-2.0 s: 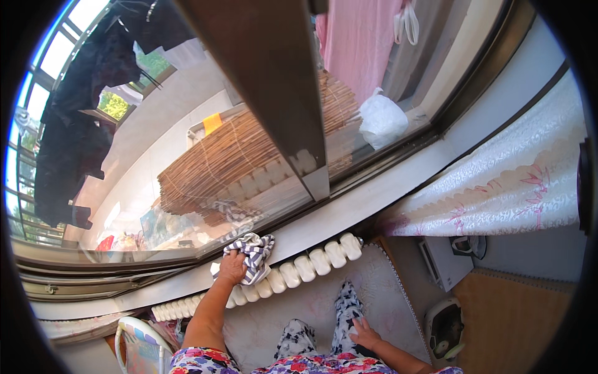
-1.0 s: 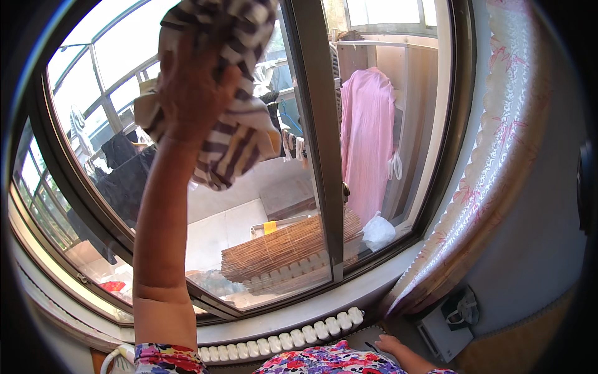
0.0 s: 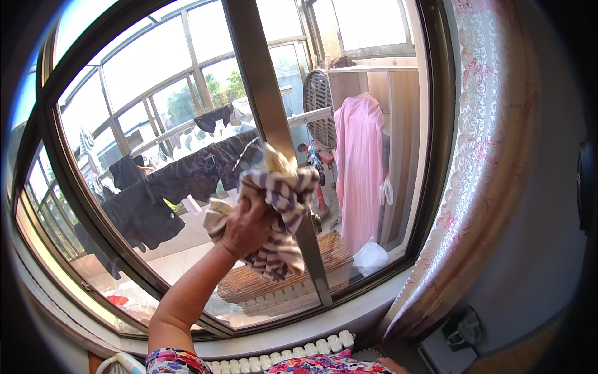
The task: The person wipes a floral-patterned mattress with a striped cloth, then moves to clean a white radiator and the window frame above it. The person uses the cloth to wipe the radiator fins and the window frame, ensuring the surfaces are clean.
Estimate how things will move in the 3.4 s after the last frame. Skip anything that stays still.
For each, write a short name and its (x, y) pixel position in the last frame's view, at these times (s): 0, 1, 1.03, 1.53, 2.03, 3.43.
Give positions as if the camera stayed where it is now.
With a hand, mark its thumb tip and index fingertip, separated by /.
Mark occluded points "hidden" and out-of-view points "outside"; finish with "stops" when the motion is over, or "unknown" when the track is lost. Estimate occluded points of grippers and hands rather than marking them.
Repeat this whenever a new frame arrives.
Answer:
striped cloth: (273, 213) (352, 95) (347, 90) (339, 246) (353, 71) (392, 197)
left hand: (266, 220)/(273, 210) (287, 154)/(278, 117) (288, 153)/(280, 116) (293, 159)/(282, 121) (288, 157)/(278, 122) (282, 156)/(277, 123)
right hand: (370, 361)/(370, 360) (332, 52)/(333, 10) (326, 43)/(324, 4) (352, 248)/(343, 244) (375, 28)/outside (404, 191)/(413, 179)

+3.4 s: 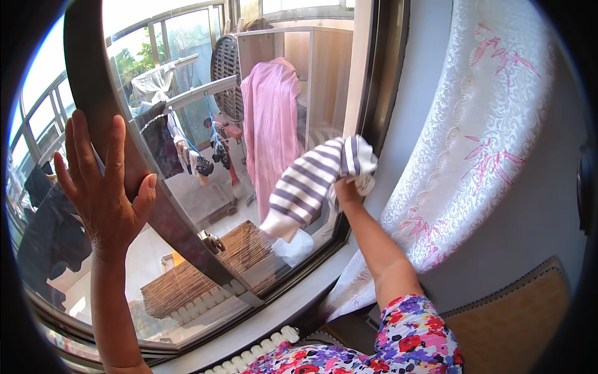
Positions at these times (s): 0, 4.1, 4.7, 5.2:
striped cloth: (318, 180) (306, 246) (269, 294) (245, 312)
right hand: (333, 171)/(343, 156) (300, 240)/(300, 230) (280, 294)/(273, 284) (274, 320)/(258, 312)

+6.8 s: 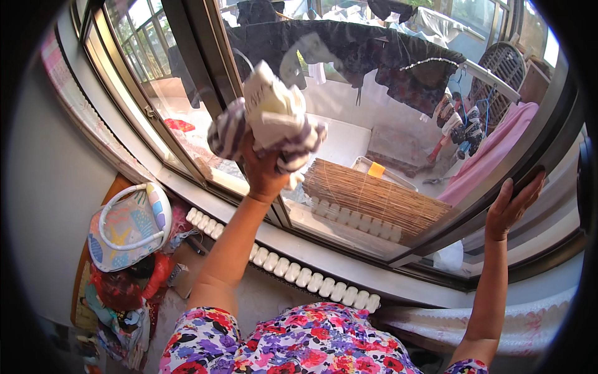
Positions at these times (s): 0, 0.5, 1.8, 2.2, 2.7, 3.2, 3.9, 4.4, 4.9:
striped cloth: (271, 122) (265, 46) (354, 229) (370, 55) (381, 232) (480, 149) outside (218, 58) (188, 91)
left hand: (294, 149)/(283, 132) (281, 5)/outside (366, 249)/(365, 245) (375, 62)/(361, 29) (391, 255)/(390, 253) (462, 173)/(461, 152) outside (239, 84)/(218, 65) (198, 113)/(182, 98)
right hand: (511, 180)/(541, 170) (511, 177)/(540, 168) (504, 173)/(537, 164) (504, 172)/(534, 162) (496, 171)/(532, 159) (498, 179)/(528, 166) (514, 184)/(538, 174) (522, 189)/(545, 180) (520, 184)/(543, 175)

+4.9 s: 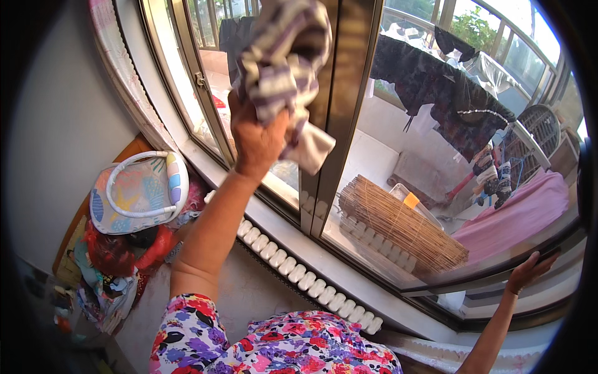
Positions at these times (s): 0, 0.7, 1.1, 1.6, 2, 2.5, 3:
striped cloth: (285, 75) (289, 202) (310, 38) (274, 185) (288, 1) (254, 15) (230, 108)
left hand: (289, 105)/(275, 81) (290, 198)/(287, 197) (293, 17)/outside (277, 170)/(268, 172) (309, 33)/(304, 11) (267, 29)/(256, 16) (239, 102)/(233, 102)
right hand: (539, 255)/(557, 252) (543, 261)/(560, 257) (543, 264)/(560, 263) (542, 263)/(558, 262) (539, 260)/(555, 257) (540, 262)/(556, 259) (543, 189)/(568, 166)

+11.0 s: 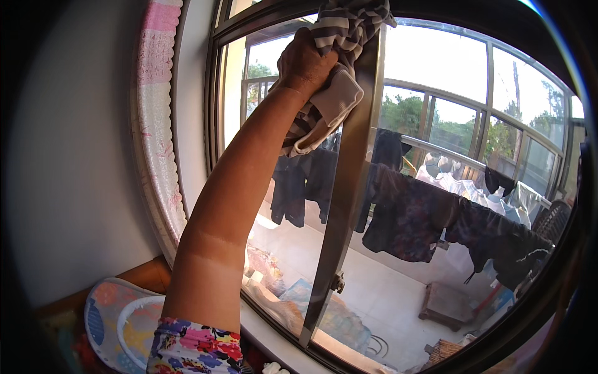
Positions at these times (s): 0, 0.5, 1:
striped cloth: (332, 70) (250, 166) (317, 79)
left hand: (337, 47)/(322, 37) (247, 145)/(238, 146) (351, 90)/(347, 56)

